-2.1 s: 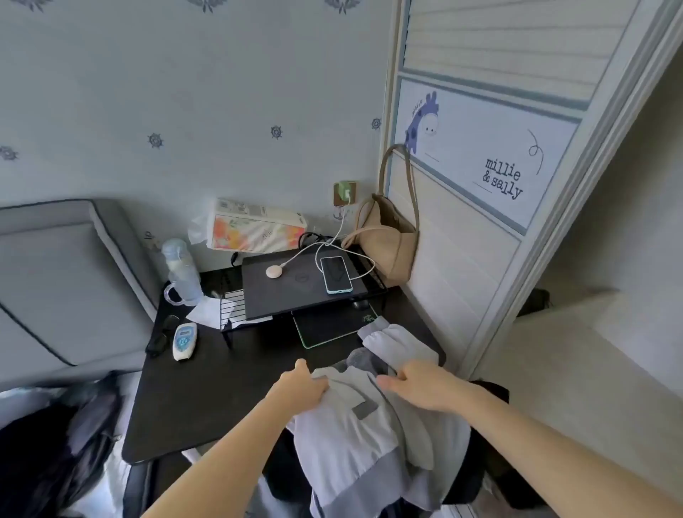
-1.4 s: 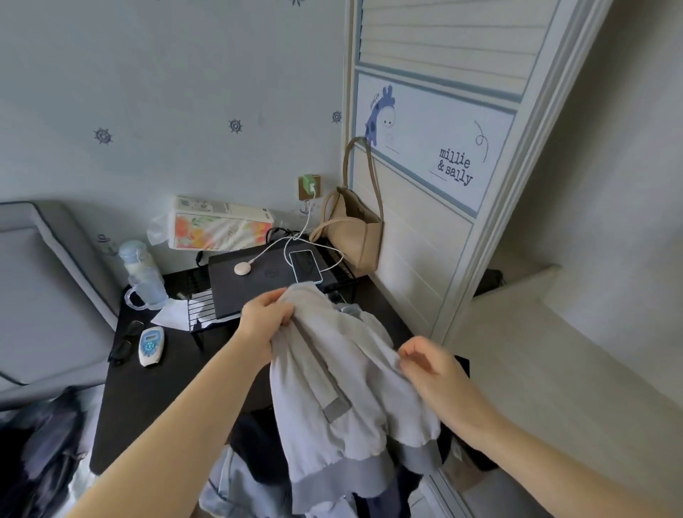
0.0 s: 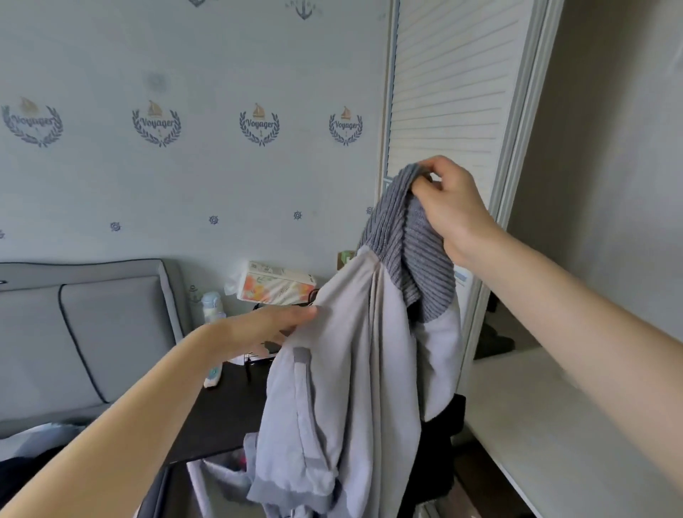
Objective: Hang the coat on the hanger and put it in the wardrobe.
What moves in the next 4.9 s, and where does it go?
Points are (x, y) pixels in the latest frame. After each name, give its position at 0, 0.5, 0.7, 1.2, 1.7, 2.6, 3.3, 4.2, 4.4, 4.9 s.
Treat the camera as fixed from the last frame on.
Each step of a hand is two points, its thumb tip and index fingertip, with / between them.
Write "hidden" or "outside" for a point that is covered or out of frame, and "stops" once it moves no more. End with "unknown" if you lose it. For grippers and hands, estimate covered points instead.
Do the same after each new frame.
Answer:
gray coat with ribbed sleeves: (363, 363) (409, 370) (375, 371) (371, 375) (404, 361) (352, 343) (388, 353) (464, 364) (481, 375) (656, 436)
left hand: (325, 315)/(326, 322) (350, 267)/(360, 268) (364, 255)/(383, 249) (320, 291)/(354, 282) (396, 277)/(384, 269) (352, 241)/(363, 241) (392, 262)/(404, 237) (508, 227)/(510, 242) (539, 239)/(542, 254) outside/(662, 297)
right hand: (411, 178)/(403, 175) (443, 237)/(451, 246) (438, 317)/(436, 338) (450, 287)/(442, 299) (418, 196)/(417, 206) (395, 372)/(394, 307) (430, 249)/(423, 259) (574, 364)/(613, 399) (583, 399)/(563, 421) (654, 256)/(660, 280)

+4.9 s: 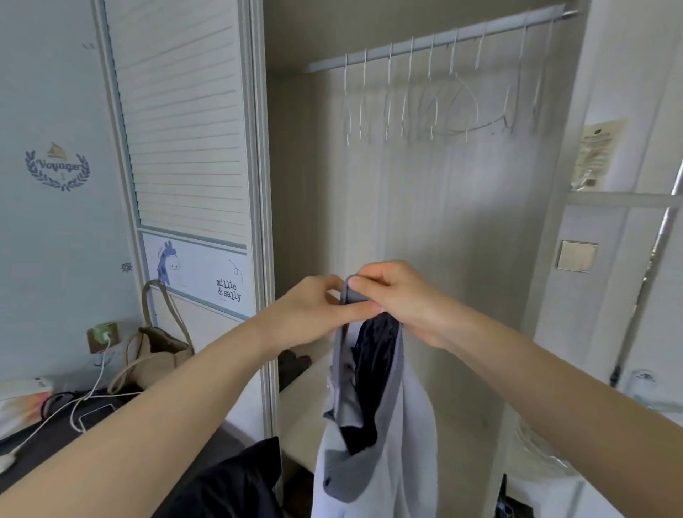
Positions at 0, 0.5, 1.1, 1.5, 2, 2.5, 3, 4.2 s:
gray coat with ribbed sleeves: (379, 417) (410, 405) (407, 375) (369, 319) (345, 272) (360, 243) (388, 228) (360, 282)
white wire hanger: (540, 83) (540, 83) (540, 83) (540, 83) (540, 83) (540, 83) (530, 93) (455, 197)
left hand: (382, 302)/(361, 310) (373, 255)/(359, 270) (353, 296)/(350, 304) (348, 234)/(350, 238) (371, 223)/(354, 231) (370, 198)/(370, 204) (393, 198)/(404, 195) (373, 229)/(377, 228)
right hand: (350, 282)/(354, 301) (435, 357)/(446, 353) (442, 279)/(453, 292) (417, 285)/(423, 289) (449, 164)/(450, 170) (517, 62)/(534, 54) (539, 78)/(524, 87) (431, 225)/(446, 207)

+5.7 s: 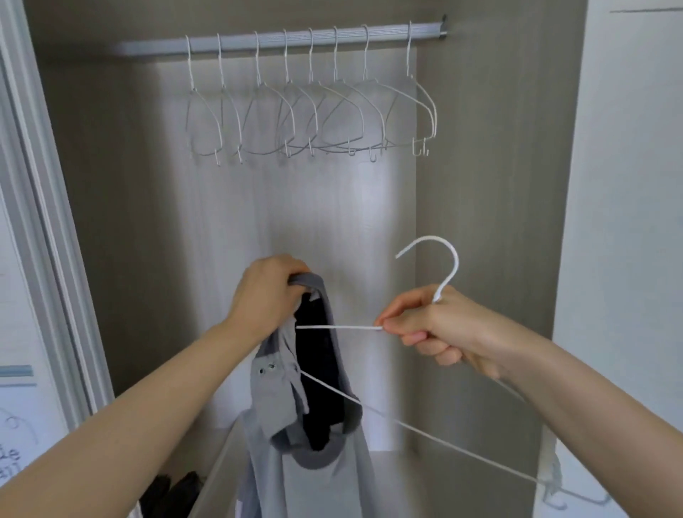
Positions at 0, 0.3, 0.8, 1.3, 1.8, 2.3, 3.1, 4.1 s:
gray coat with ribbed sleeves: (304, 422) (317, 428) (314, 429) (288, 407) (281, 413) (270, 424) (260, 442) (271, 429)
white wire hanger: (432, 368) (400, 381) (396, 368) (337, 284) (264, 290) (242, 304) (224, 320) (238, 290)
left hand: (298, 286)/(312, 284) (343, 314)/(362, 307) (366, 322)/(390, 302) (298, 262)/(304, 243) (217, 289)/(224, 266) (195, 313)/(204, 295) (221, 299)/(224, 298) (238, 265)/(242, 265)
right hand: (380, 329)/(376, 330) (371, 305)/(378, 333) (402, 260)/(403, 295) (335, 421)/(336, 380) (412, 339)/(399, 333) (410, 337)/(396, 328) (399, 342)/(373, 319) (377, 333)/(402, 322)

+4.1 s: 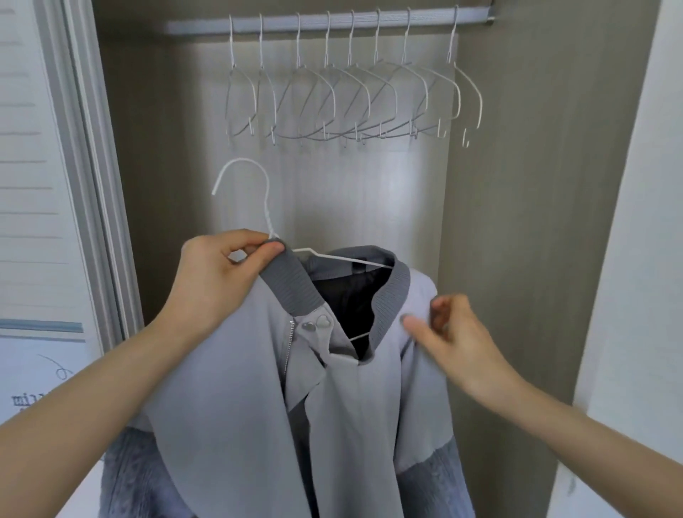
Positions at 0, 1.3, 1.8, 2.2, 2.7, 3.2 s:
gray coat with ribbed sleeves: (299, 401) (303, 386) (328, 384) (352, 392) (354, 386) (347, 390)
white wire hanger: (275, 267) (252, 256) (334, 246) (325, 288) (360, 249) (364, 259)
left hand: (276, 242)/(280, 243) (252, 239)/(265, 232) (247, 269)/(252, 275) (261, 263)/(259, 273) (267, 266)/(277, 274) (277, 265)/(277, 275)
right hand: (405, 319)/(430, 311) (378, 272)/(407, 280) (416, 256)/(440, 277) (399, 284)/(443, 293) (440, 253)/(474, 283) (422, 258)/(420, 284)

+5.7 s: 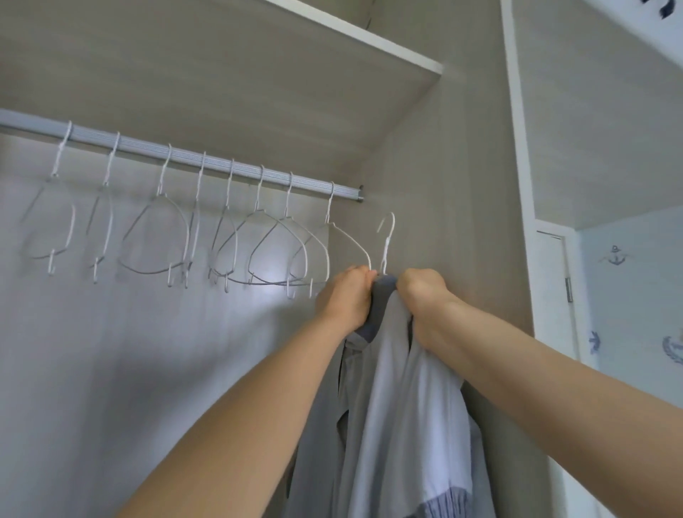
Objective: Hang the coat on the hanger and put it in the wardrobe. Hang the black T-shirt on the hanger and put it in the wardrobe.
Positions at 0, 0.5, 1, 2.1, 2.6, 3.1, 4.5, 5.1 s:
gray coat with ribbed sleeves: hidden hidden (351, 345) (328, 378) (331, 398) (328, 495) stops
white wire hanger: hidden hidden (358, 207) (330, 238) (329, 237) (329, 237) hidden hidden

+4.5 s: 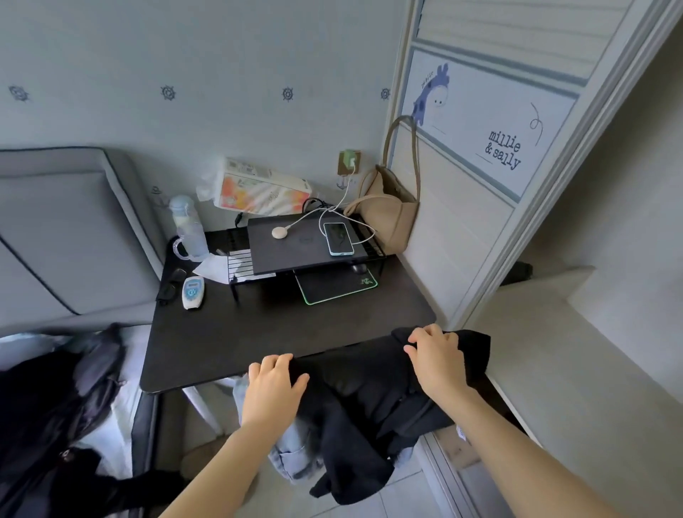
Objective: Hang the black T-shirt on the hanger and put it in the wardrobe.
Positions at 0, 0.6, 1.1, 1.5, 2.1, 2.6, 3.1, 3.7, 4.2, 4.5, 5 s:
black T-shirt: (34, 401) (34, 401) (34, 401) (34, 401) outside outside outside (150, 383) (348, 462) (457, 507) (566, 505)
left hand: (304, 368)/(289, 349) (162, 399)/(167, 385) outside outside (31, 465)/(36, 449) outside outside (103, 342)/(59, 335) (268, 420)/(260, 398) (381, 407)/(384, 412) (567, 403)/(564, 398)
right hand: (407, 341)/(412, 335) (225, 341)/(228, 338) (30, 408)/(42, 408) (28, 441)/(40, 441) (43, 420)/(48, 432) outside outside (154, 332)/(171, 339) (451, 479)/(448, 476) outside outside

